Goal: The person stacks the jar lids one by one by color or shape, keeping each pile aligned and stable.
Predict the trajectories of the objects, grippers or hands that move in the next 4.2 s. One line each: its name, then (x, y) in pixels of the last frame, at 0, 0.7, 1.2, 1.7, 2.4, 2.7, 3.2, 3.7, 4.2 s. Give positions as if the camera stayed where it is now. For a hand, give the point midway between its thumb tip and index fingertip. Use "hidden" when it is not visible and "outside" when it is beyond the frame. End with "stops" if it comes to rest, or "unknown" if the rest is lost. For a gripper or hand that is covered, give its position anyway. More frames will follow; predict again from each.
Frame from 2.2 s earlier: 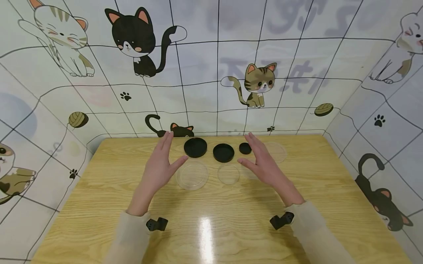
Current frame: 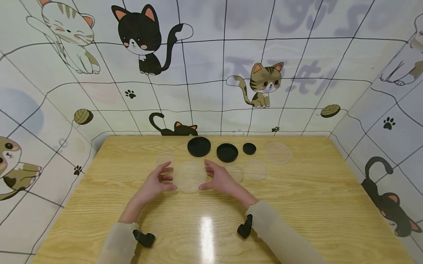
large clear plastic lid: (189, 177) (189, 180) (189, 180) (189, 180) (200, 193) (203, 202) (206, 207) stops
left hand: (176, 174) (178, 179) (178, 181) (178, 180) (188, 195) (191, 204) (193, 208) (192, 208) (191, 203)
right hand: (204, 174) (203, 179) (202, 180) (204, 181) (216, 194) (219, 203) (220, 208) (220, 209) (224, 205)

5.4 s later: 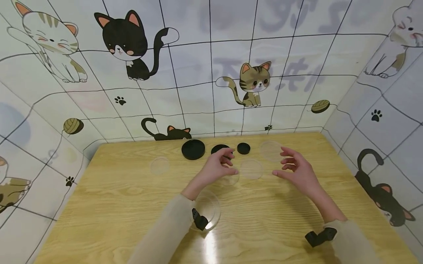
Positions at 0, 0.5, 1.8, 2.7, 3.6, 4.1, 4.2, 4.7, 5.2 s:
medium translucent plastic lid: (272, 151) (272, 151) (272, 151) (276, 152) (278, 152) (279, 153) (280, 153) (281, 150) (278, 147)
left hand: (240, 160) (258, 155) (267, 146) (270, 149) (271, 152) (273, 151) (274, 150) (275, 149) (271, 147)
right hand: (280, 159) (291, 154) (288, 149) (288, 153) (289, 155) (290, 154) (291, 154) (293, 152) (292, 149)

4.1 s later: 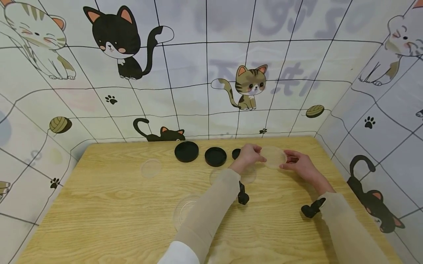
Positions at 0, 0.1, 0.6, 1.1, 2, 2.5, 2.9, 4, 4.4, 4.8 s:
medium translucent plastic lid: (274, 157) (274, 157) (276, 154) (273, 151) (252, 155) (232, 170) (218, 179) (191, 212) stops
left hand: (267, 154) (268, 154) (269, 153) (266, 150) (243, 157) (222, 173) (207, 184) (181, 219) stops
right hand: (284, 158) (285, 158) (287, 156) (287, 153) (267, 156) (247, 171) (232, 181) (204, 212) stops

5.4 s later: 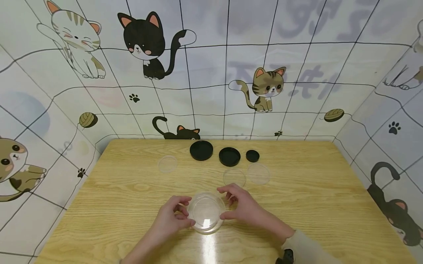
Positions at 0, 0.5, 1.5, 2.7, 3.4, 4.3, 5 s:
left hand: (196, 211) (220, 193) (256, 159) (257, 164) (256, 170) (257, 172) (254, 167)
right hand: (221, 204) (246, 185) (277, 171) (272, 174) (271, 175) (271, 176) (271, 172)

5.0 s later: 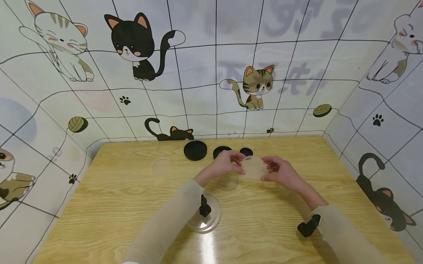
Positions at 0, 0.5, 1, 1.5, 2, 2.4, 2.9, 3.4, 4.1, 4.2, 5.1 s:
small frosted plastic lid: (254, 167) (241, 172) (216, 184) (201, 200) (198, 207) stops
left hand: (248, 165) (234, 169) (208, 182) (194, 202) (192, 210) (191, 213) (190, 213) (192, 201) (215, 176) (216, 175) (222, 177)
right hand: (264, 169) (252, 172) (227, 184) (212, 200) (208, 207) (208, 209) (208, 208) (218, 195) (242, 184) (242, 182) (238, 179)

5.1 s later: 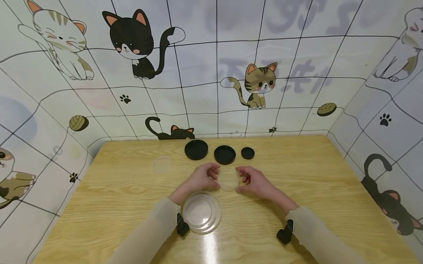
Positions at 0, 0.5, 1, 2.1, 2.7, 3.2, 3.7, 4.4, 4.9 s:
small clear round lid: (228, 180) (227, 180) (226, 181) (209, 186) (201, 195) (197, 204) (197, 208) stops
left hand: (223, 177) (224, 180) (222, 179) (204, 187) (195, 196) (190, 205) (190, 209) stops
right hand: (239, 179) (238, 180) (237, 181) (221, 186) (212, 194) (208, 203) (207, 206) stops

